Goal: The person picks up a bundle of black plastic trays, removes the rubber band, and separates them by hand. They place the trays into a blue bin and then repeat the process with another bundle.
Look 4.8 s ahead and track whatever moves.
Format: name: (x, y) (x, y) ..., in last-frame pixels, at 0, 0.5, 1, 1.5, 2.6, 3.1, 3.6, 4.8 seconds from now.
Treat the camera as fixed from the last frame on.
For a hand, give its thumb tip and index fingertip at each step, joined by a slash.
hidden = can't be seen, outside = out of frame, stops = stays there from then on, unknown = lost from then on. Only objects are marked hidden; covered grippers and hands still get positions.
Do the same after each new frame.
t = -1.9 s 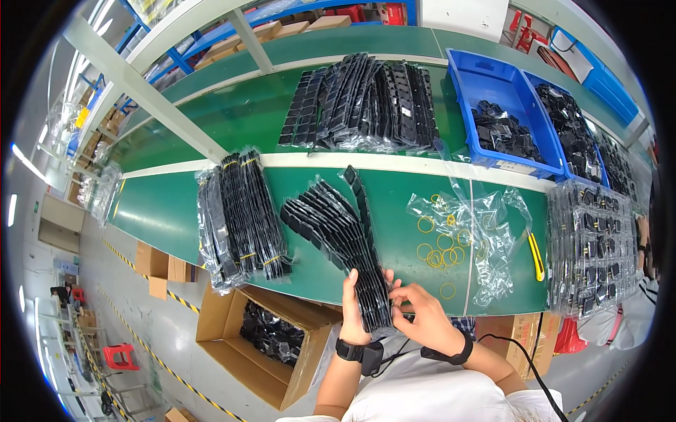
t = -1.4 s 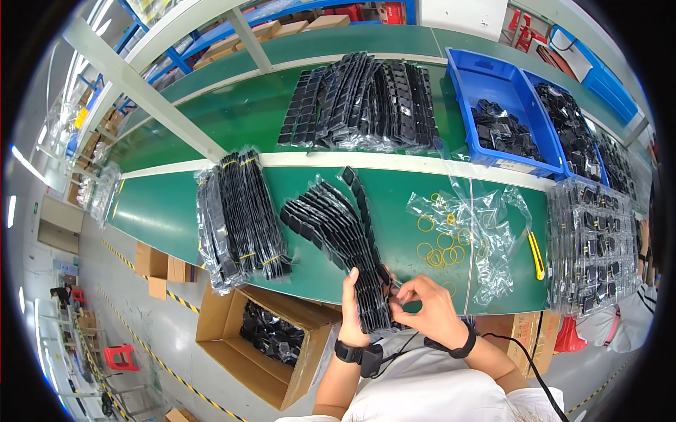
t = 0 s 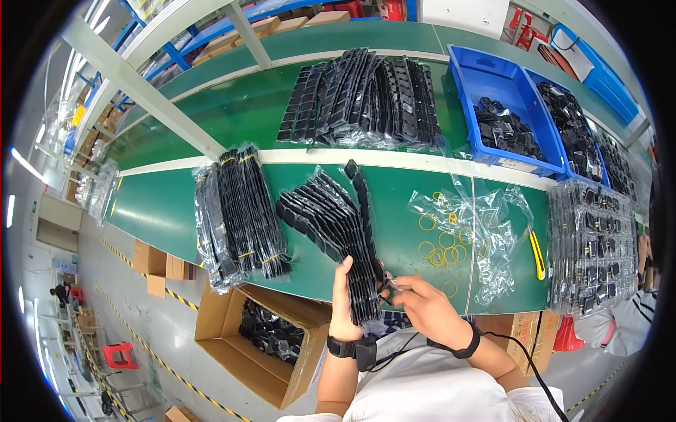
fanned bundle of black plastic tray strips: (344, 237) (343, 234) (342, 233) (348, 239) (347, 262) (348, 262) (349, 253) (422, 86)
clear plastic strip: (386, 274) (387, 275) (386, 275) (387, 265) (433, 98) (408, 261) (420, 258) (460, 243)
left hand: (346, 258)/(375, 264) (342, 252)/(376, 259) (343, 252)/(375, 259) (346, 259)/(379, 265) (334, 303)/(369, 302) (344, 287)/(378, 286) (331, 271)/(369, 265) (424, 99)/(414, 110)
right hand: (406, 305)/(399, 302) (401, 310)/(398, 304) (406, 309)/(391, 305) (404, 283)/(396, 268) (415, 34)/(409, 27) (394, 341)/(408, 327) (403, 351)/(402, 343) (505, 298)/(505, 286)

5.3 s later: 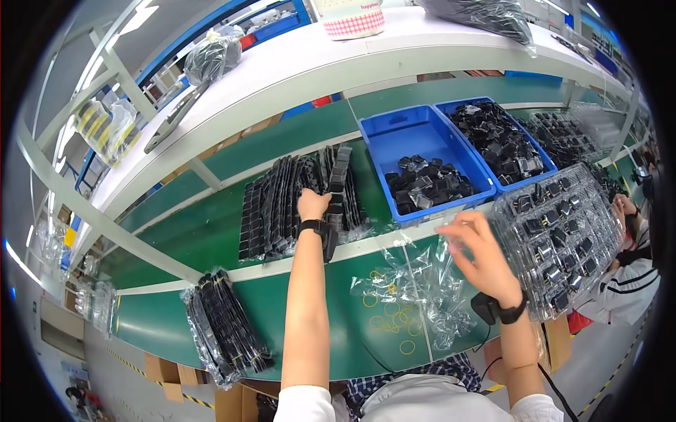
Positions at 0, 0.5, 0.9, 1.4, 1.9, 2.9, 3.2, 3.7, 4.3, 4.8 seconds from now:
banded bundle of black plastic tray strips: (241, 320) (241, 320) (248, 310) (293, 320) (311, 317) (306, 327) stops
yellow rubber band: hidden hidden hidden (336, 338) (352, 350) (359, 359) (358, 360) (355, 360) (358, 367) (358, 367)
left hand: (329, 195)/(312, 197) (265, 303)/(245, 298) (283, 331)/(252, 327) (306, 334)/(306, 316) (321, 319)/(333, 318) (333, 325)/(329, 324) stops
right hand: (453, 253)/(444, 235) (460, 263)/(460, 232) (468, 255)/(462, 222) (392, 319)/(379, 304) (364, 356)/(358, 349) (360, 353)/(362, 351) (353, 363)/(366, 351) (357, 370)/(366, 354) (355, 380)/(364, 367) (362, 370)/(356, 364)

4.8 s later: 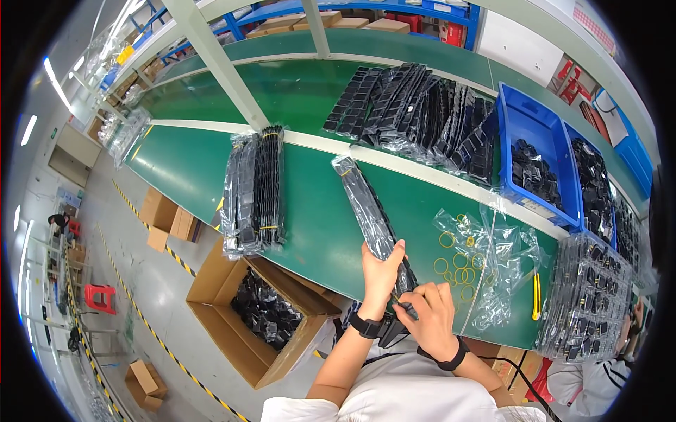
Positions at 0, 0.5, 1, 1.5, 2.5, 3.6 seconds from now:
banded bundle of black plastic tray strips: (377, 230) (377, 229) (372, 229) (369, 230) (355, 231) (367, 256)
yellow rubber band: (399, 302) (401, 304) (409, 310) (418, 295) (429, 285) hidden
left hand: (401, 240)/(391, 238) (399, 241)/(390, 238) (391, 236)/(388, 236) (381, 235)/(388, 240) (348, 229)/(368, 231) (359, 263)/(383, 255)
right hand: (401, 308)/(406, 297) (399, 310)/(404, 307) (404, 315)/(417, 313) (421, 314)/(418, 310) (421, 293)/(432, 289) (404, 320)/(395, 310)

